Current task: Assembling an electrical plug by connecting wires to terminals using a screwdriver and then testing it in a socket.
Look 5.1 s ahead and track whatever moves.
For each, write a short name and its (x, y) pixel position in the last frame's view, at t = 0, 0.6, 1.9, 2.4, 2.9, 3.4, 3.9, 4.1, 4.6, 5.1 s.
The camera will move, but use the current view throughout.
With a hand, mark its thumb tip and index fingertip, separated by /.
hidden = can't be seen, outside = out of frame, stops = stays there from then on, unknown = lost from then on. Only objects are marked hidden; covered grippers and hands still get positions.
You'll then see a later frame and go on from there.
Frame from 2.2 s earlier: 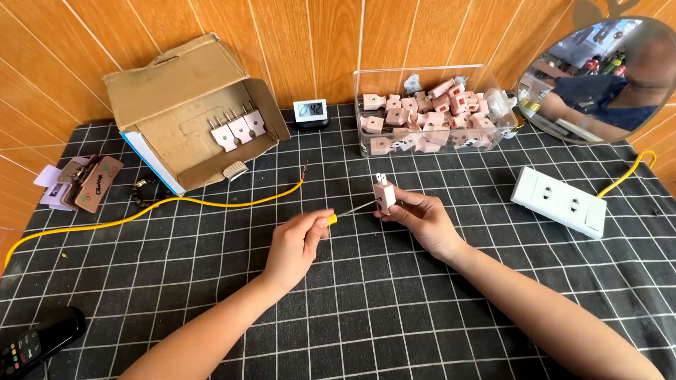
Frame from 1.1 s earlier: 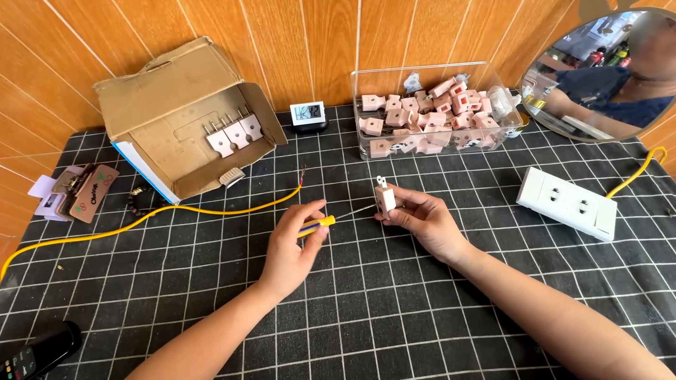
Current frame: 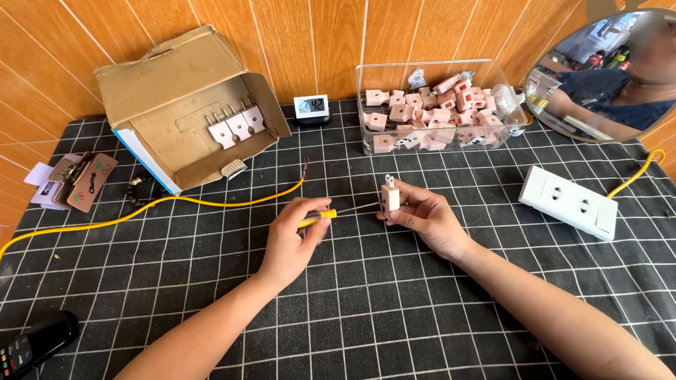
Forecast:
pink plug casing half: (393, 197) (395, 197) (422, 180) (433, 182) (424, 183) (393, 223) (407, 203) (411, 195) (412, 189) (412, 189)
pink plug casing half: (387, 199) (387, 199) (419, 183) (430, 185) (411, 205) (391, 228) (395, 223) (395, 223) (391, 221) (431, 171)
metal plug prong: hidden hidden hidden hidden hidden hidden (380, 211) (380, 211) (376, 213) (385, 233)
metal plug prong: hidden hidden hidden hidden hidden hidden (375, 223) (375, 223) (374, 225) (379, 247)
right hand: (390, 216)/(388, 178) (390, 216)/(389, 179) (417, 191)/(424, 163) (408, 216)/(401, 199) (405, 206)/(402, 185) (388, 238)/(379, 215) (408, 199)/(396, 182) (408, 197)/(411, 171) (391, 228)/(392, 212) (446, 181)/(441, 170)

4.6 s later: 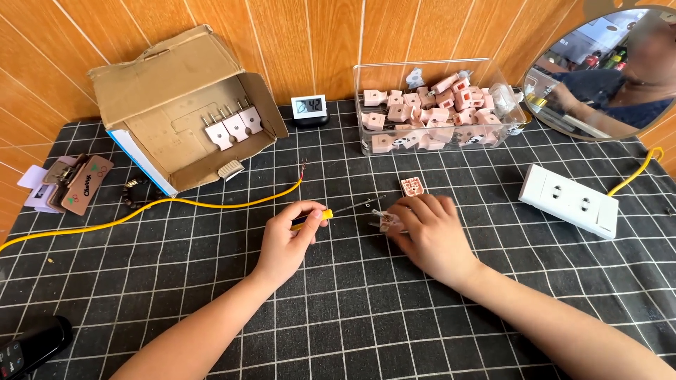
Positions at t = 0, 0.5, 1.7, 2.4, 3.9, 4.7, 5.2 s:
pink plug casing half: (413, 187) (413, 187) (434, 190) (435, 191) (410, 198) (408, 199) (408, 193)
pink plug casing half: (392, 222) (432, 171) hidden hidden hidden hidden hidden
metal plug prong: (377, 213) (386, 234) (386, 234) (386, 234) (388, 224) (389, 227) (389, 218)
metal plug prong: (375, 225) (381, 246) stops
left hand: (321, 211)/(327, 206) (320, 212)/(327, 208) (323, 212)/(329, 208) (323, 213)/(330, 210) (323, 212)/(330, 208) (323, 212)/(329, 208) (331, 223)/(335, 216)
right hand: (392, 228)/(393, 212) (446, 180)/(442, 170) (432, 208)/(425, 176) (426, 200)/(443, 186) (393, 227)/(390, 217) (391, 224)/(389, 224) (395, 209)/(399, 214)

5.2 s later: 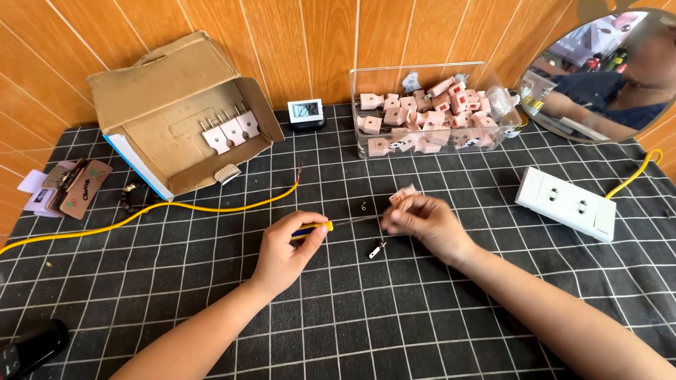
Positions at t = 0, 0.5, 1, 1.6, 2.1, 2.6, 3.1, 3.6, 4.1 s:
pink plug casing half: (402, 195) (424, 182) stops
metal plug prong: (382, 221) (406, 208) (392, 213) stops
left hand: (325, 226)/(329, 220) (327, 229)/(331, 221) (329, 232)/(337, 223) (328, 233)/(337, 231) (326, 231)/(337, 227) (324, 228)/(332, 224) (335, 234)/(335, 220) stops
right hand: (389, 212)/(394, 217) (408, 189)/(411, 200) (394, 213)/(390, 210) (395, 215)/(389, 209) (391, 214)/(387, 210) (388, 214)/(385, 211) (388, 214)/(385, 213) (388, 217)/(385, 215) (393, 215)/(389, 214)

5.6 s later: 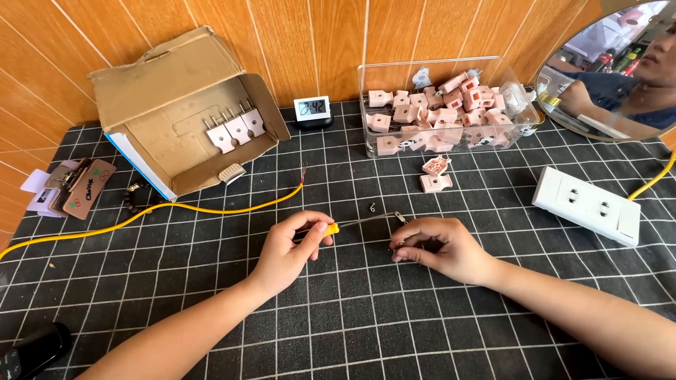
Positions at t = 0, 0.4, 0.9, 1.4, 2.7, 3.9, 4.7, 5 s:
yellow and blue screwdriver: (333, 228) (335, 232) (339, 238) (338, 238) (337, 242) (336, 243) (338, 241) (313, 212)
metal plug prong: (394, 251) (407, 249) (402, 228) (407, 223) (402, 234) (402, 230) (403, 225) (404, 224)
left hand: (324, 226)/(333, 224) (332, 235)/(339, 224) (337, 242)/(345, 232) (337, 242)/(343, 231) (326, 234)/(336, 233) (327, 233)/(337, 231) (330, 236)/(340, 233) (312, 218)/(312, 205)
right hand: (397, 254)/(391, 248) (404, 249)/(404, 245) (406, 228)/(400, 223) (407, 227)/(404, 223) (406, 232)/(403, 230) (404, 230)/(403, 229) stops

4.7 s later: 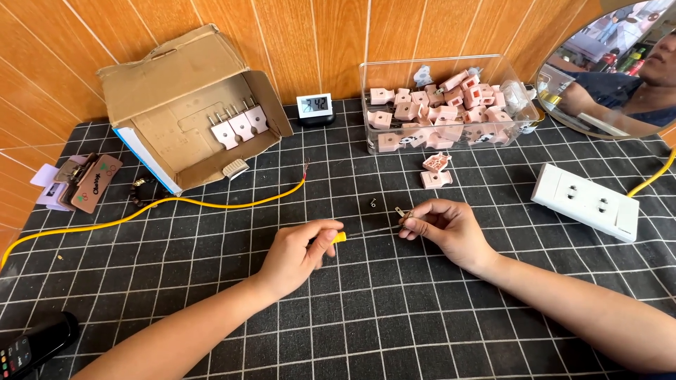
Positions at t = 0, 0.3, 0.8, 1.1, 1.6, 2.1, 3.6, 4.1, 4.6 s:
yellow and blue screwdriver: (339, 236) (315, 208) (317, 219) stops
metal plug prong: (404, 222) (404, 220) (399, 227) (399, 234) (397, 239) (396, 254) (381, 244) stops
yellow electrical cable: (157, 203) (157, 203) (157, 203) (158, 207) (165, 233) (194, 262) (199, 257) stops
left hand: (331, 231)/(341, 229) (314, 214)/(314, 201) (284, 202)/(284, 198) (293, 202)/(295, 197) (296, 209)/(304, 197) (359, 276)/(375, 262) (350, 262)/(366, 253) stops
right hand: (406, 223)/(404, 223) (405, 222)/(404, 221) (401, 226)/(399, 225) (400, 229)/(397, 228) (399, 234)/(396, 234) (399, 248)/(392, 244) (400, 265)/(393, 264) (399, 271)/(392, 267) (398, 275)/(390, 273)

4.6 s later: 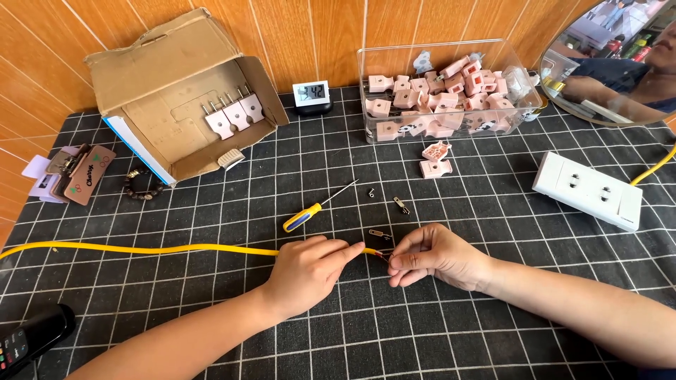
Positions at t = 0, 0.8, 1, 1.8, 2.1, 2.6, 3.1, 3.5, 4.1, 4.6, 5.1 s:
yellow and blue screwdriver: (314, 209) (314, 209) (314, 209) (314, 209) (314, 209) (314, 209) (314, 209) (314, 209) (314, 209) (314, 209) (329, 210)
metal plug prong: (379, 233) (379, 233) (379, 233) (379, 233) (379, 233) (387, 230) (394, 233) (392, 240) (391, 242) (402, 214) (403, 213)
yellow electrical cable: (190, 247) (187, 250) (187, 249) (189, 250) (187, 252) (186, 253) (187, 250) (186, 250) (190, 252) (198, 248) (204, 246)
left hand: (345, 255)/(363, 245) (346, 257)/(364, 247) (346, 256)/(363, 247) (351, 258)/(364, 247) (349, 257)/(362, 245) (349, 257)/(362, 245) (349, 256)/(364, 247) (350, 257)/(364, 247) (349, 262)/(365, 253) (335, 238)/(347, 215) (326, 218)/(329, 205)
right hand: (396, 266)/(388, 264) (394, 260)/(391, 265) (394, 260)/(394, 266) (408, 218)/(404, 216) (389, 245)/(381, 219) (396, 232)/(392, 222) (400, 234)/(389, 231) (399, 242)/(390, 237) (398, 240)/(388, 238) (405, 212)/(400, 210) (405, 210)/(401, 207)

